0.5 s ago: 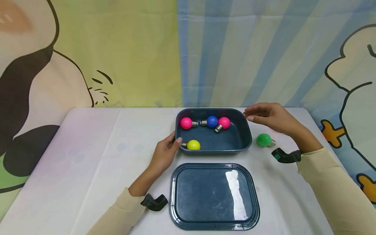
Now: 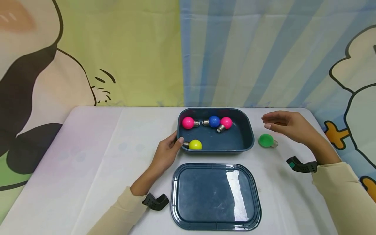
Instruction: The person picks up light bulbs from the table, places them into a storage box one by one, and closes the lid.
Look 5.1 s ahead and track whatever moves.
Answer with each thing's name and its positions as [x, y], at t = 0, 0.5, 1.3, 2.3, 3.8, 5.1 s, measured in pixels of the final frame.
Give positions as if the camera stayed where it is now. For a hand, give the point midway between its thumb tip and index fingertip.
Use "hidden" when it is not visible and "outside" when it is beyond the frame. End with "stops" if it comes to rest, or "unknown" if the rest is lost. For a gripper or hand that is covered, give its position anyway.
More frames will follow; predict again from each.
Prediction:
green light bulb: [267, 141] [267, 141] [266, 141] [268, 129] [242, 116] [214, 119]
right hand: [264, 122] [268, 136] [266, 140] [268, 127] [242, 115] [213, 119]

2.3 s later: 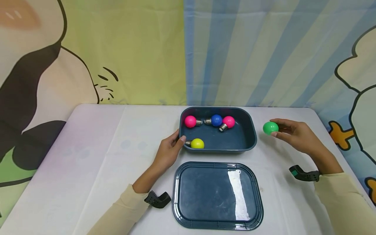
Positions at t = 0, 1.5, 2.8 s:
green light bulb: [271, 129] [245, 116] [216, 118]
right hand: [271, 127] [245, 114] [215, 118]

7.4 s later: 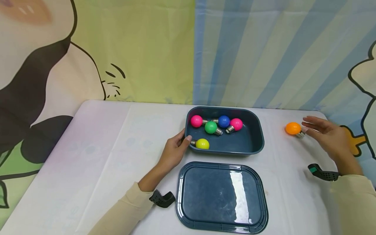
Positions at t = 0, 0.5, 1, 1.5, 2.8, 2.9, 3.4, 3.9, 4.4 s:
orange light bulb: [294, 129] [293, 129] [293, 129] [294, 128] [271, 115] [268, 115] [251, 116] [244, 116] [232, 120]
right hand: [304, 122] [297, 124] [293, 126] [294, 126] [272, 113] [270, 112] [253, 113] [245, 114] [234, 118]

